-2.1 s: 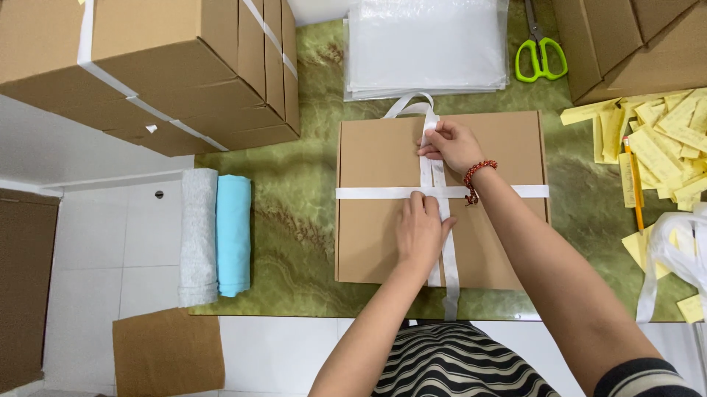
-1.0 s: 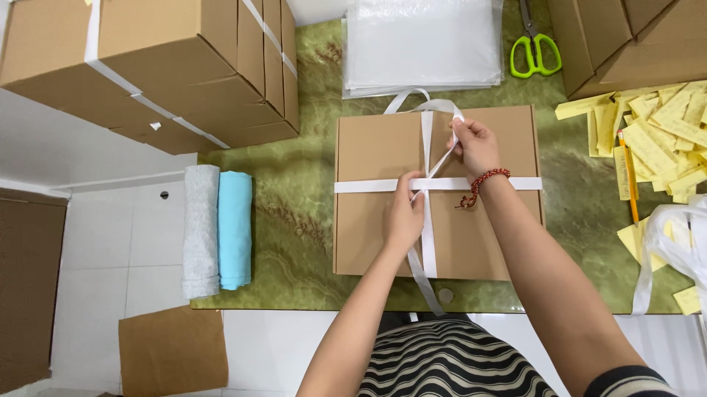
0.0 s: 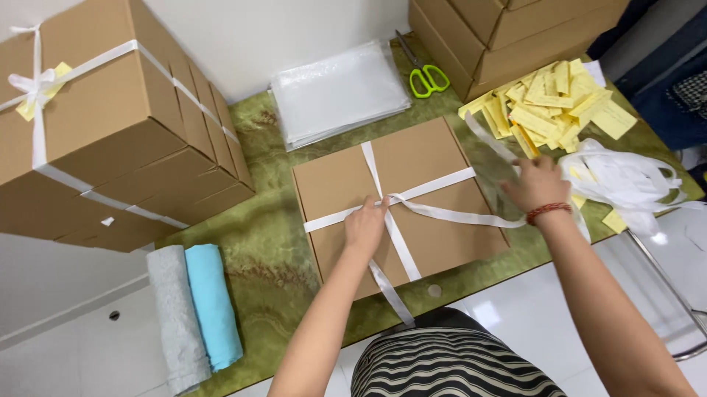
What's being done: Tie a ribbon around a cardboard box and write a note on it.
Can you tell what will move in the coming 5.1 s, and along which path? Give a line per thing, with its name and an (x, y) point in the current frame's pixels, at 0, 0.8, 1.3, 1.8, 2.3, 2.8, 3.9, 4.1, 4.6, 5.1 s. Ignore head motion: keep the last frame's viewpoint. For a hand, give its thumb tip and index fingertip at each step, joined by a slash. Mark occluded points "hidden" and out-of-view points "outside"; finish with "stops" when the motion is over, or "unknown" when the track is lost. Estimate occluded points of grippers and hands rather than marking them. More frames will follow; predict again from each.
left hand: (374, 214)/(387, 202) (374, 213)/(384, 200) (371, 210)/(368, 220) (376, 172)/(380, 181) (397, 193)/(401, 193) (401, 211)/(404, 198) (405, 205)/(403, 194) stops
right hand: (504, 184)/(515, 164) (434, 226)/(437, 238) (440, 184)/(442, 202) (418, 177)/(420, 192) (410, 200)/(402, 203) (406, 208)/(392, 208) (406, 211)/(398, 203) (406, 210)/(399, 201) (405, 209)/(397, 199) (407, 211)/(390, 198)

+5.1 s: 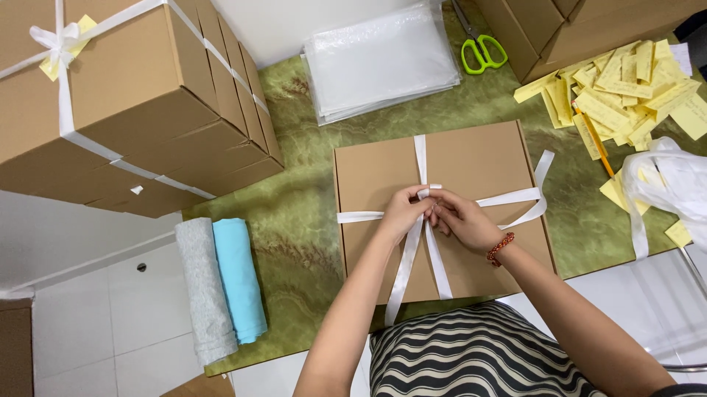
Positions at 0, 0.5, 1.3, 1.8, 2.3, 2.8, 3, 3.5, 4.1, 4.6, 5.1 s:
white ribbon strip: (426, 200) (426, 204) (436, 206) (438, 204) (428, 196) (429, 192) (431, 197) (423, 204) (435, 202) (450, 188) (430, 194)
left hand: (437, 202)/(441, 189) (439, 199)/(435, 186) (432, 207)/(442, 206) (434, 204)/(438, 203) (391, 198)/(389, 190) (378, 196)/(375, 194) (379, 197)/(377, 191) (393, 214)/(390, 191) (406, 207)/(403, 197) (451, 195)/(447, 183) (432, 179)/(427, 177)
right hand: (440, 210)/(422, 194) (440, 205)/(443, 194) (455, 199)/(453, 179) (450, 205)/(446, 198) (470, 188)/(470, 187) (482, 193)/(484, 191) (480, 199)/(483, 196) (515, 170)/(511, 156) (526, 144)/(535, 118) (523, 151)/(531, 126) (541, 177)/(534, 188)

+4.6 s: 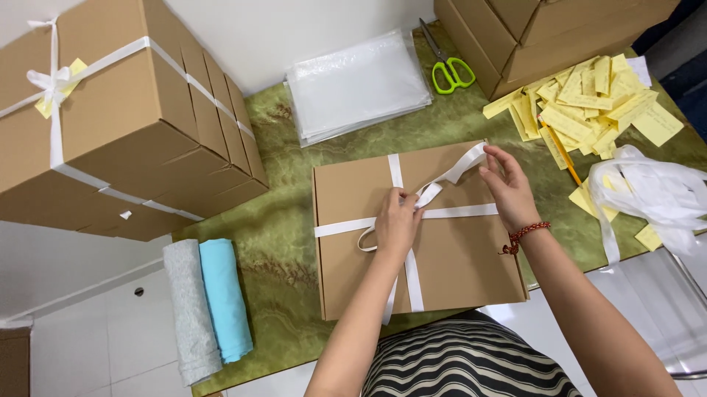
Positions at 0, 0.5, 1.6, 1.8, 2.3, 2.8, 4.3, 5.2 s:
white ribbon strip: (418, 206) (400, 212) (407, 222) (409, 222) (410, 221) (398, 242) (405, 219) (404, 217)
left hand: (420, 213)/(416, 202) (402, 198)/(398, 196) (402, 269)/(406, 273) (399, 236)/(395, 234) (420, 251)/(418, 234) (375, 242)/(371, 232) (369, 247)/(367, 247) (420, 260)/(414, 253)
right hand: (480, 169)/(486, 146) (502, 193)/(498, 203) (424, 225)/(432, 210) (438, 242)/(447, 226) (422, 153)/(419, 151) (354, 219)/(340, 215) (408, 207)/(410, 206) (449, 191)/(446, 177)

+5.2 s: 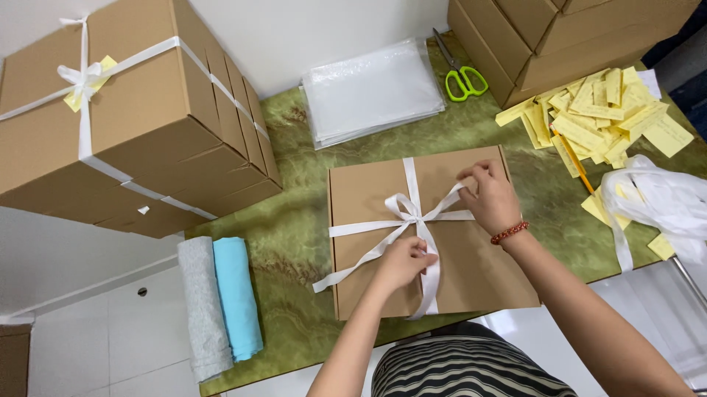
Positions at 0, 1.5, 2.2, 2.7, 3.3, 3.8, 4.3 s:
left hand: (435, 260)/(428, 254) (373, 221)/(371, 214) (378, 212)/(370, 215) (367, 213)/(360, 217) (358, 226)/(353, 221) (355, 228)/(353, 223) (353, 226)/(349, 225)
right hand: (464, 193)/(461, 179) (467, 214)/(474, 208) (454, 206)/(459, 206) (475, 208)/(477, 206) (479, 211)/(476, 209) (479, 221)/(483, 217) (486, 213)/(494, 214)

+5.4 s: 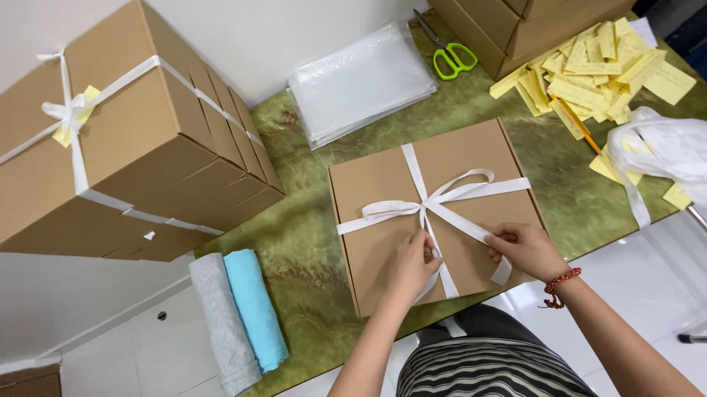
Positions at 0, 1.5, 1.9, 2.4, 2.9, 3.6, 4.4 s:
bundle of loose white ribbon: (658, 149) (658, 149) (673, 159) (699, 148) (700, 135) outside outside
yellow sticky note pad: (610, 167) (610, 167) (610, 167) (610, 167) (630, 169) (617, 168) (606, 152)
left hand: (442, 265)/(431, 250) (568, 170)/(561, 167) (620, 160)/(610, 158) (621, 176)/(597, 163) (617, 173)/(613, 153) (612, 184)/(595, 161) (585, 150)/(579, 136)
right hand: (487, 240)/(488, 245) (543, 231)/(518, 210) (669, 131)/(663, 122) (648, 182)/(646, 152) (686, 141)/(684, 137) (657, 172)/(639, 141) (637, 167)/(632, 150)

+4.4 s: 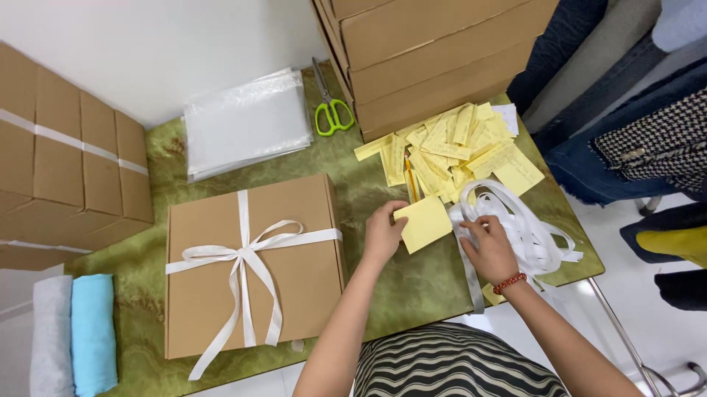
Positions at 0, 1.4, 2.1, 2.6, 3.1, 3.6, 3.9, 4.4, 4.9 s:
yellow sticky note pad: (423, 224) (426, 180) (435, 191) (467, 173) (470, 171) (470, 171) (470, 171) hidden hidden
left hand: (403, 219)/(404, 205) (441, 201)/(437, 191) (451, 204)/(451, 203) (451, 219)/(454, 218) (448, 226)/(446, 205) (403, 188)/(398, 167) (403, 189)/(396, 172) (401, 191)/(404, 180) (411, 200)/(407, 193)
right hand: (461, 241)/(462, 224) (448, 186)/(443, 179) (451, 189)/(451, 181) (496, 168)/(495, 167) (456, 184)/(456, 164) (458, 184)/(459, 165) (456, 193)/(456, 168) (470, 182)/(474, 162) (469, 187)/(476, 163)

